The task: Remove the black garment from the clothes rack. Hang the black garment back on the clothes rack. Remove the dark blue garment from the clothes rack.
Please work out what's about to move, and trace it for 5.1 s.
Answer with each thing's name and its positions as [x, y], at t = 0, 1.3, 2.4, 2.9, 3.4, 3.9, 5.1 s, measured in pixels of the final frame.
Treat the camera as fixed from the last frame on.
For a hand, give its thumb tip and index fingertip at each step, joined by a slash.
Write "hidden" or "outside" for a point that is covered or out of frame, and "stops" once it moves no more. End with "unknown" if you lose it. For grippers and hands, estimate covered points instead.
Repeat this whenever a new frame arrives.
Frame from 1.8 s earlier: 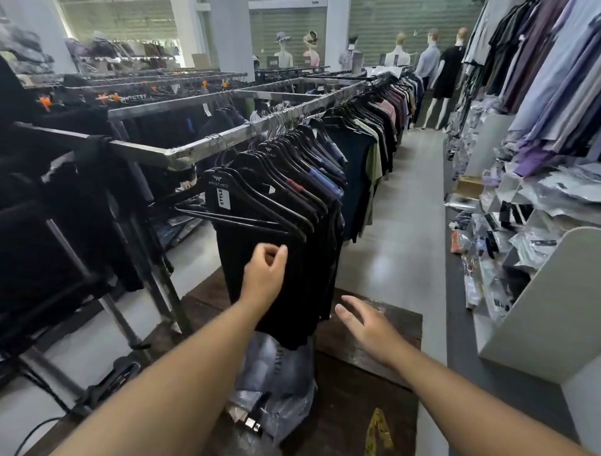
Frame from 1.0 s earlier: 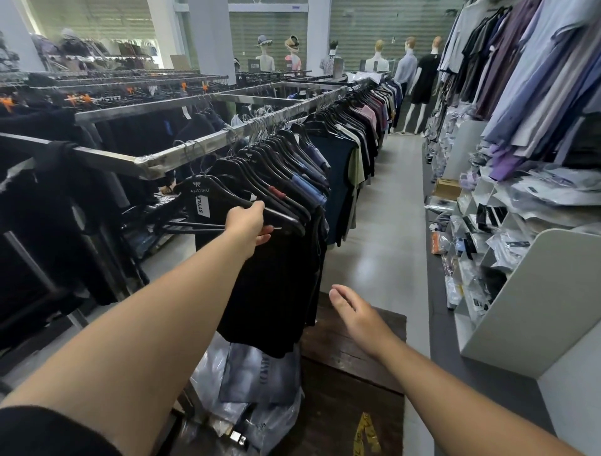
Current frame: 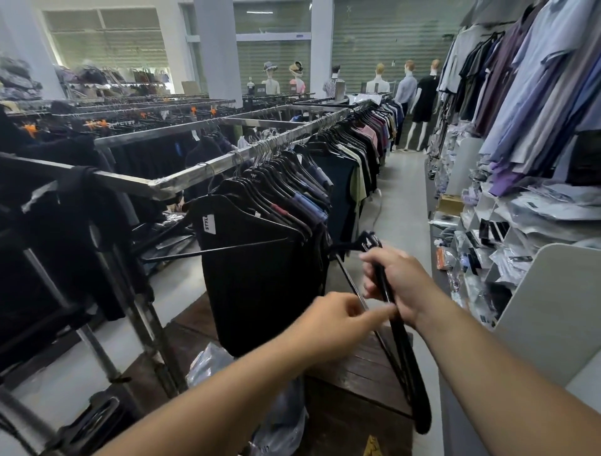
bunch of black hangers: [390, 315] [403, 331] [395, 248] [383, 227] [391, 206] [393, 194] [396, 188]
black plastic hanger: [225, 221] [275, 189] [391, 241] [378, 216] hidden hidden hidden
black plastic hanger: hidden hidden hidden hidden hidden [305, 168] [367, 134]
left hand: [396, 304]/[365, 326] [279, 179]/[275, 180] [398, 232]/[396, 223] [384, 217]/[382, 219] [351, 180]/[344, 182] [322, 179]/[302, 184] [385, 154]/[367, 147]
right hand: [359, 256]/[369, 259] [387, 270]/[389, 276] [409, 190]/[383, 212] [371, 201]/[367, 204] [375, 187]/[373, 192] [376, 174]/[375, 176] [381, 156]/[373, 162]

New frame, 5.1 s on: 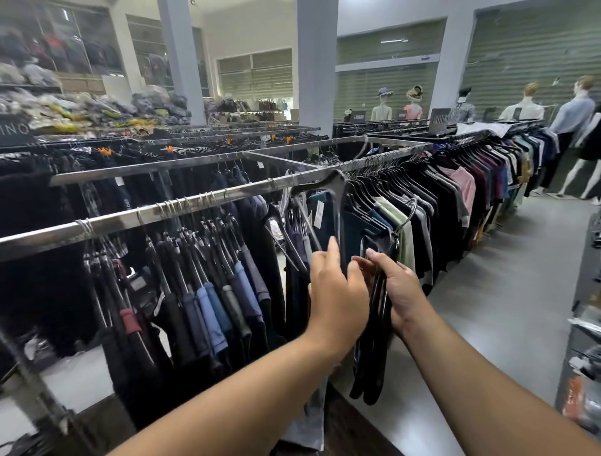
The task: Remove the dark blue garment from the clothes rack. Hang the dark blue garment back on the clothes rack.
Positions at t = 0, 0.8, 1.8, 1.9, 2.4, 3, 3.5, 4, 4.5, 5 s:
bunch of black hangers: [376, 329] [406, 320] [405, 332] [403, 330] [404, 324] [461, 317] [470, 284] [466, 262] [462, 256] [456, 248]
black plastic hanger: hidden [280, 225] [288, 234] [289, 229] [341, 200] [460, 273] hidden hidden hidden hidden
black plastic hanger: hidden hidden hidden hidden hidden [355, 204] [355, 204] [355, 204] [362, 203] [379, 183]
left hand: [351, 258]/[329, 234] [303, 245]/[273, 238] [305, 261]/[311, 256] [311, 256]/[316, 252] [374, 248]/[368, 238] [447, 303]/[461, 300] [438, 267]/[443, 266] [380, 214]/[366, 228] [381, 218]/[374, 220] [403, 196]/[390, 200]
right hand: [364, 252]/[357, 257] [405, 266]/[402, 267] [398, 280]/[397, 281] [397, 278]/[395, 280] [399, 269]/[394, 270] [464, 262]/[448, 264] [472, 247]/[467, 250] [468, 228]/[461, 232] [459, 225]/[453, 225] [450, 219]/[449, 217]

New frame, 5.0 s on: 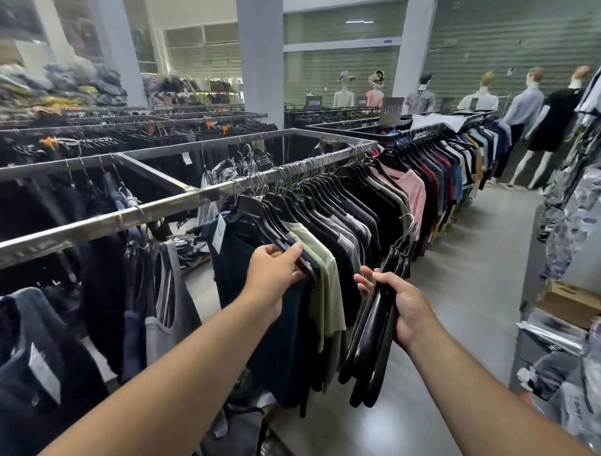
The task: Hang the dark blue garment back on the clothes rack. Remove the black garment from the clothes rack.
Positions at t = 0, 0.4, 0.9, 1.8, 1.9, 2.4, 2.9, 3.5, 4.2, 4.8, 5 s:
bunch of black hangers: [376, 329] [368, 331] [361, 335] [353, 343] [351, 343] [340, 343] [327, 338] [301, 343] [293, 340] stops
black plastic hanger: [263, 224] [259, 220] [261, 227] [213, 267] [216, 269] [247, 282] [265, 265] [270, 261] [268, 265] [262, 265] [260, 263]
dark teal sleeveless top with tag: [272, 324] [272, 324] [272, 324] [272, 324] [272, 324] [272, 324] [272, 324] [272, 324] [272, 324] [250, 313] [253, 313]
left hand: [299, 245]/[286, 246] [291, 237]/[279, 239] [289, 256]/[288, 250] [234, 307]/[239, 307] [237, 317]/[244, 316] [265, 341]/[268, 343] [285, 299]/[287, 316] [270, 289]/[271, 306] [233, 248]/[244, 262] [209, 215]/[213, 220] [207, 213]/[217, 222]
right hand: [371, 278]/[368, 275] [361, 279]/[357, 276] [351, 282]/[346, 279] [343, 292]/[341, 287] [340, 292]/[339, 288] [331, 291]/[333, 287] [313, 289]/[317, 283] [283, 293]/[288, 290] [266, 308]/[282, 295] [261, 313]/[277, 297] [264, 316]/[278, 297]

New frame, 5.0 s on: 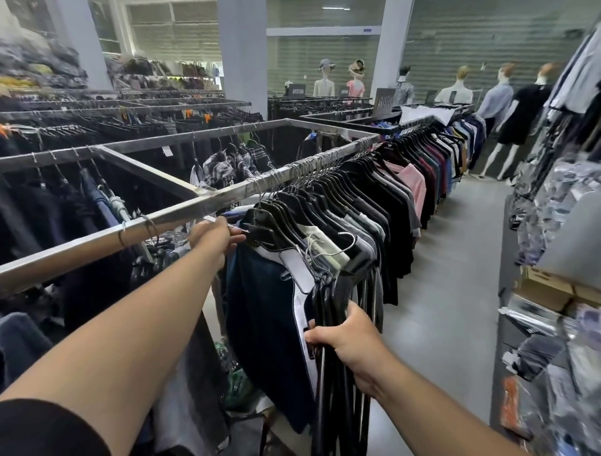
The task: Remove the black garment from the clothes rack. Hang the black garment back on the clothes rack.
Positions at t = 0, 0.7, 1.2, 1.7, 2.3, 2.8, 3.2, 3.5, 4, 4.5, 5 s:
bunch of black hangers: [340, 362] [347, 349] [367, 331] [372, 331] [371, 330] [374, 324] [376, 320] [377, 320] [370, 319] [375, 310] [384, 312]
black plastic hanger: [299, 280] [301, 281] [312, 281] [316, 277] [313, 279] [317, 276] [320, 276] [320, 275] [315, 278] [314, 276] [325, 276]
dark teal sleeveless top with tag: [268, 324] [272, 329] [285, 335] [286, 336] [284, 334] [289, 334] [287, 335] [283, 339] [283, 342] [291, 338] [291, 339]
left hand: [217, 218]/[229, 228] [247, 237]/[239, 237] [251, 248]/[244, 246] [254, 239]/[239, 247] [246, 236]/[236, 243] [242, 228]/[232, 244] [242, 237]/[238, 235] [235, 235]/[230, 234] [246, 242]/[245, 239] [243, 238]/[244, 243] [235, 235]/[239, 234]
right hand: [305, 341]/[317, 316] [313, 341]/[321, 315] [341, 339]/[342, 311] [348, 337]/[349, 308] [340, 342]/[341, 311] [350, 338]/[350, 311] [351, 337]/[353, 311] [354, 338]/[356, 313] [351, 340]/[353, 315] [357, 339]/[354, 312] [365, 339]/[366, 316]

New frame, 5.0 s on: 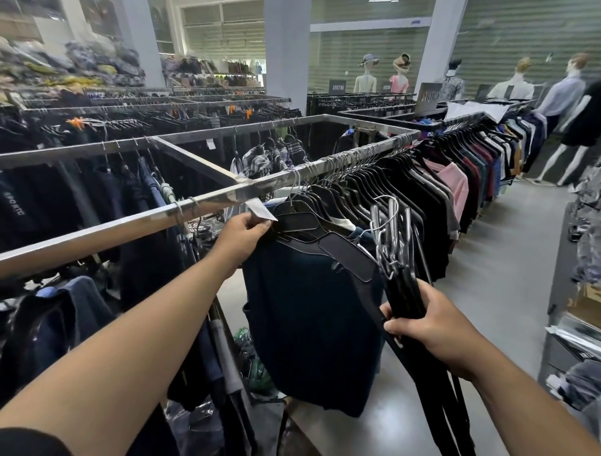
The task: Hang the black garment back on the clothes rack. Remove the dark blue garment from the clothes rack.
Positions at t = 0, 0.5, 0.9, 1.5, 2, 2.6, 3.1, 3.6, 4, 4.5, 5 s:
bunch of black hangers: [408, 306] [405, 307] [391, 300] [388, 303] [395, 302] [390, 307] [386, 311] [397, 313] [405, 308] [388, 296] [378, 294]
black plastic hanger: [351, 265] [347, 268] [328, 264] [324, 266] [329, 265] [324, 273] [320, 283] [332, 280] [337, 277] [324, 267] [313, 268]
dark teal sleeveless top with tag: [315, 320] [313, 330] [315, 325] [308, 329] [313, 332] [296, 321] [295, 328] [300, 329] [304, 330] [298, 329] [291, 331]
left hand: [269, 222]/[272, 221] [273, 226]/[255, 213] [273, 221]/[267, 226] [263, 216]/[250, 225] [239, 236]/[244, 235] [238, 256]/[232, 247] [267, 270]/[283, 246] [261, 260]/[247, 239] [259, 270]/[259, 244] [250, 248]/[256, 256] [251, 260]/[258, 259]
right hand: [388, 330]/[390, 307] [387, 335]/[388, 313] [374, 335]/[370, 307] [373, 341]/[368, 307] [381, 341]/[377, 310] [378, 352]/[372, 325] [372, 367]/[367, 340] [385, 368]/[381, 337] [388, 367]/[387, 340] [373, 351]/[373, 324] [358, 351]/[360, 318]

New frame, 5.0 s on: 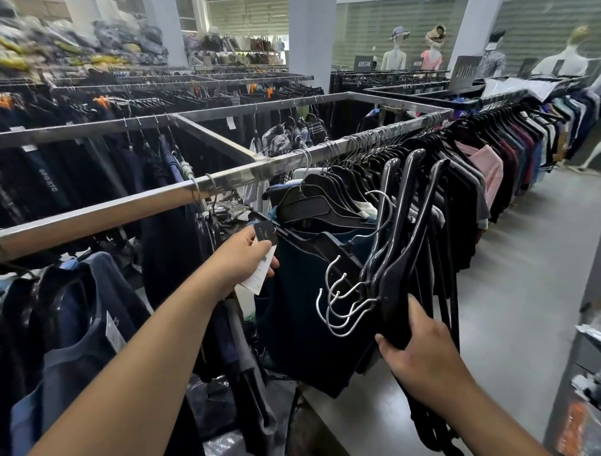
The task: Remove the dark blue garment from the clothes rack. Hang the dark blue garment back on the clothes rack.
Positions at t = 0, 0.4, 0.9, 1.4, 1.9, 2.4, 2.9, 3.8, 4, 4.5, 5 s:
bunch of black hangers: [399, 282] [390, 295] [470, 318] [509, 343] [541, 393] [529, 380] [525, 361] [501, 359] [514, 375] [597, 389] outside
black plastic hanger: [331, 252] [323, 276] [385, 279] [447, 311] hidden hidden hidden hidden hidden hidden hidden
black plastic hanger: [308, 209] [308, 209] [308, 209] [308, 209] [308, 209] [308, 209] [307, 215] [386, 289] [448, 318] outside [577, 303]
dark teal sleeveless top with tag: [305, 315] [305, 313] [359, 315] stops
left hand: [267, 241]/[274, 240] [260, 230]/[267, 227] [309, 223]/[272, 210] [421, 257]/[432, 265] [478, 279]/[502, 286] [358, 238]/[339, 245] [341, 237]/[334, 232] [418, 348]/[403, 317] [471, 402]/[449, 355] [586, 440]/[586, 383] [548, 334]/[574, 324]
right hand: [375, 339]/[379, 305] [379, 357]/[375, 332] [439, 392]/[451, 352] [474, 430]/[482, 361] [527, 425]/[490, 369] [516, 434]/[484, 385] [523, 442]/[481, 393] [466, 392]/[457, 369] [490, 379]/[467, 350] [567, 390]/[548, 364] outside

